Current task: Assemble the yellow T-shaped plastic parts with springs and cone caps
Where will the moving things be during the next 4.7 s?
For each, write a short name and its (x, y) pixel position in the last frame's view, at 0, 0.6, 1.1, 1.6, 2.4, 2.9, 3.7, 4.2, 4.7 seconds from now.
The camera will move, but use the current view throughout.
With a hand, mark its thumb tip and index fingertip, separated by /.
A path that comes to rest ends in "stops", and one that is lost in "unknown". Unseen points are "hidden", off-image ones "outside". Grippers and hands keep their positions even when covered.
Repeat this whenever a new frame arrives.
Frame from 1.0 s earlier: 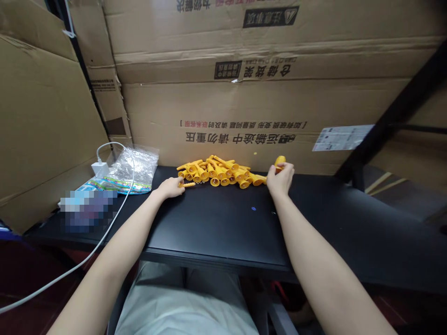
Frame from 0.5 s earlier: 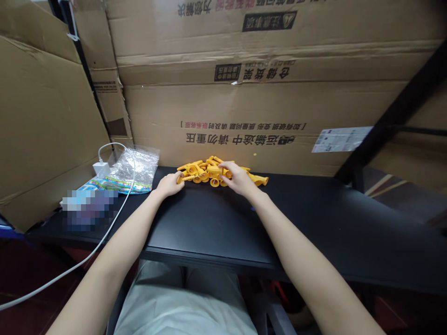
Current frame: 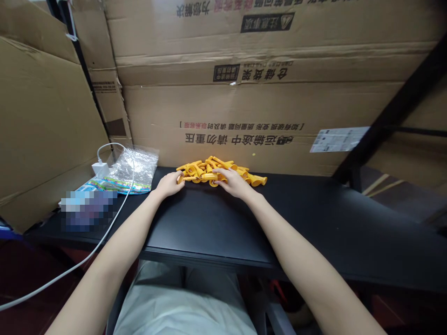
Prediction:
left hand: (183, 182)/(184, 178) (184, 181)/(184, 175) (184, 181)/(184, 175) (188, 180)/(189, 174) (188, 180)/(190, 173) (187, 179)/(187, 174) (187, 180)/(188, 174) (189, 179)/(187, 174) (191, 178)/(187, 174)
right hand: (216, 181)/(210, 174) (222, 178)/(215, 171) (220, 179)/(214, 172) (214, 173)/(215, 176) (214, 168)/(217, 179) (211, 176)/(213, 173) stops

